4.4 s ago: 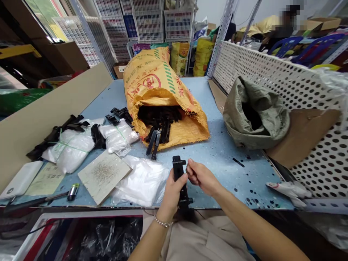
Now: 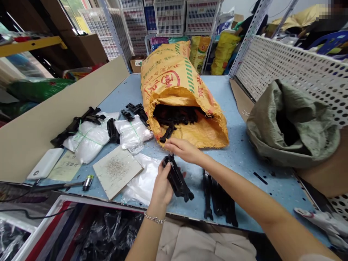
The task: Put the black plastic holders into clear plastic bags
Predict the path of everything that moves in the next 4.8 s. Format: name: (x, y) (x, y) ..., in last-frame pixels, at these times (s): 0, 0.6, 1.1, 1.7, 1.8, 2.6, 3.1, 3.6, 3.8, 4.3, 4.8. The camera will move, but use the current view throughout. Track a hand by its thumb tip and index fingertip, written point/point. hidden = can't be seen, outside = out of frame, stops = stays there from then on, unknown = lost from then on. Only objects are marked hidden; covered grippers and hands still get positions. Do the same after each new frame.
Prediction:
black plastic holder: (177, 178) (190, 196) (192, 205) (216, 220) (215, 214) (206, 201) (221, 213) stops
black plastic holder: hidden hidden hidden hidden hidden hidden (171, 125) (197, 185) (205, 198) (187, 188) (202, 205)
left hand: (172, 164)/(169, 160) (191, 171)/(179, 158) (193, 187)/(176, 163) (201, 194)/(186, 167) (201, 195)/(181, 166) (195, 175)/(191, 166) (185, 178)/(183, 169) (203, 179)/(198, 170) (205, 182)/(201, 178) (186, 173)/(178, 167) (184, 175)/(179, 164)
right hand: (165, 146)/(165, 150) (196, 212)/(200, 205) (194, 214)/(196, 226) (195, 240)/(201, 241) (196, 217)/(203, 242) (206, 171)/(205, 175) (172, 130)/(174, 130) (205, 166)/(203, 161) (202, 168)/(202, 167) (187, 194)/(191, 191) (186, 135)/(184, 136)

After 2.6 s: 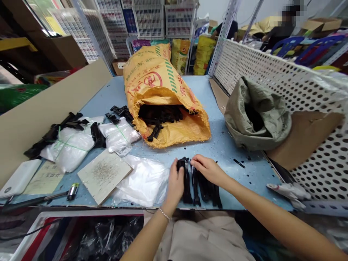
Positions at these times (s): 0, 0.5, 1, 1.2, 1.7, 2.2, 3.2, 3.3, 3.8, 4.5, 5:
black plastic holder: (185, 181) (196, 187) stops
black plastic holder: hidden (157, 123) (180, 172) (185, 180) (173, 176) (190, 179) stops
black plastic holder: hidden hidden (164, 128) (164, 128) (164, 128) (168, 127) (175, 180) (176, 181) (176, 183) (176, 185) (175, 180)
left hand: (183, 167)/(178, 160) (173, 171)/(171, 164) (187, 168)/(183, 161) (189, 170)/(187, 168) (173, 166)/(167, 163) (171, 168)/(167, 159) (176, 170)/(175, 160) (178, 171)/(176, 160) (179, 173)/(176, 161) (181, 176)/(174, 161) (170, 168)/(171, 163)
right hand: (191, 162)/(192, 166) (158, 128)/(160, 127) (189, 156)/(187, 153) (186, 158)/(187, 158) (175, 184)/(179, 182) (171, 132)/(171, 132) (182, 165)/(185, 164) (183, 166)/(186, 165) (183, 169)/(186, 166) (183, 159)/(185, 174) (184, 194)/(188, 196)

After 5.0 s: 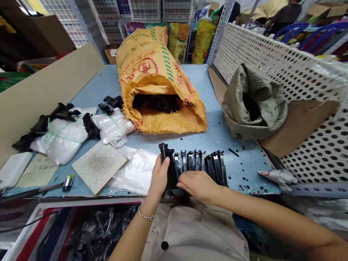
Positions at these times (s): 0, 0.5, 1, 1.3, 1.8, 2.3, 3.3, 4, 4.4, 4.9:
black plastic holder: (219, 170) (216, 162) (221, 160) stops
black plastic holder: (170, 169) (168, 165) (188, 176) (203, 170) (170, 169) (157, 160) (157, 169) (123, 228) hidden hidden
clear plastic bag: hidden hidden hidden (144, 168) (143, 169) (139, 168) (156, 165) (122, 225) hidden hidden
clear plastic bag: hidden hidden hidden hidden hidden hidden hidden (160, 164) (161, 169) (179, 172)
left hand: (166, 158)/(167, 153) (166, 155)/(164, 150) (181, 171)/(176, 158) (162, 180)/(152, 175) (147, 170)/(148, 174) (139, 174)/(147, 168) (154, 195)/(165, 177) (116, 250)/(121, 234) unknown
right hand: (179, 183)/(183, 185) (209, 161)/(207, 149) (190, 199)/(187, 181) (202, 186)/(199, 174) (174, 182)/(169, 177) (162, 170)/(162, 170) (159, 181)/(158, 177) (170, 166)/(168, 165) (160, 163)/(161, 168) (173, 177)/(174, 171)

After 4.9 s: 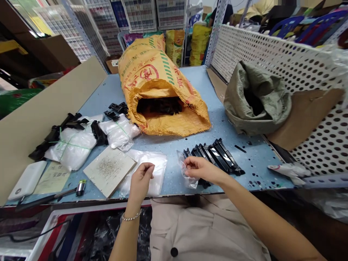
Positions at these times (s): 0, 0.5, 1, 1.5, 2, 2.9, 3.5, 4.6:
black plastic holder: (206, 159) (206, 159) (206, 159) (206, 159) (206, 159) (206, 159) (206, 159) (184, 158)
black plastic holder: (194, 165) (194, 165) (194, 165) (194, 165) (194, 167) (194, 171) (180, 173) hidden
clear plastic bag: (188, 170) (186, 171) (188, 173) (178, 172) (167, 163) (137, 152) (162, 148) hidden
left hand: (156, 168)/(156, 168) (186, 181)/(183, 176) (182, 181)/(182, 183) (170, 178)/(170, 176) (167, 175)/(162, 180) (128, 167)/(131, 157) (158, 167)/(153, 151) (155, 237)/(153, 241)
right hand: (183, 176)/(183, 170) (184, 161)/(184, 154) (187, 161)/(183, 160) (180, 168)/(182, 171) (174, 163)/(176, 160) (186, 163)/(184, 168) (183, 177)/(182, 183) (193, 159)/(188, 157)

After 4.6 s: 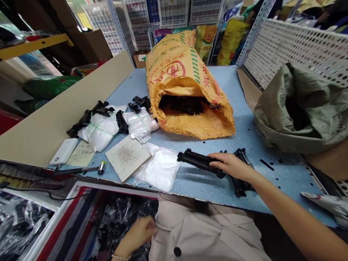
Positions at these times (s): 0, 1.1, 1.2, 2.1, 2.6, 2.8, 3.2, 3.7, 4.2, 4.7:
black plastic holder: (238, 178) (238, 178) (238, 178) (238, 178) (234, 173) (232, 177) (231, 175) (195, 169) (201, 164) (198, 164)
black plastic holder: (201, 162) (182, 159) (177, 158) (166, 168) hidden hidden hidden hidden hidden hidden
left hand: (159, 230)/(156, 233) (166, 170)/(160, 168) (163, 170)/(160, 170) (172, 200)/(180, 185) unknown
right hand: (209, 165)/(204, 161) (182, 170)/(179, 172) (178, 169)/(175, 170) (174, 194)/(170, 191) (242, 175)/(239, 168) (244, 179)/(236, 167) (242, 182)/(240, 172) (198, 176)/(195, 178) (204, 172)/(202, 168) (197, 174)/(195, 174)

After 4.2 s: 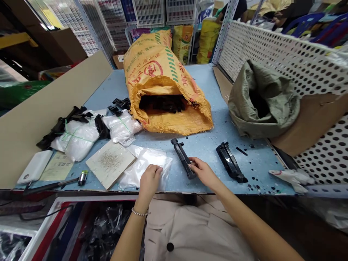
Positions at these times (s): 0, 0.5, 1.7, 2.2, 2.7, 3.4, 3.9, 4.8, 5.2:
black plastic holder: (231, 162) (231, 162) (231, 162) (231, 162) (231, 162) (222, 156) (198, 159) (168, 159) (165, 161)
black plastic holder: (184, 159) (179, 159) (169, 158) (175, 180) (180, 164) (113, 232) hidden hidden hidden
clear plastic bag: (154, 165) (152, 163) (149, 166) (154, 163) (174, 154) (112, 231) hidden hidden hidden
left hand: (161, 169)/(162, 174) (159, 169)/(161, 172) (148, 172)/(151, 171) (152, 172)/(156, 158) (165, 182)/(173, 168) (125, 259)/(133, 252) (153, 223)/(152, 224) (157, 169)/(159, 171) (159, 169)/(160, 173)
right hand: (187, 166)/(186, 162) (180, 168)/(179, 168) (172, 166)/(174, 168) (184, 185)/(185, 187) (183, 172)/(184, 161) (218, 156)/(216, 149) (210, 167)/(204, 167) (173, 168)/(173, 170) (172, 170)/(171, 170)

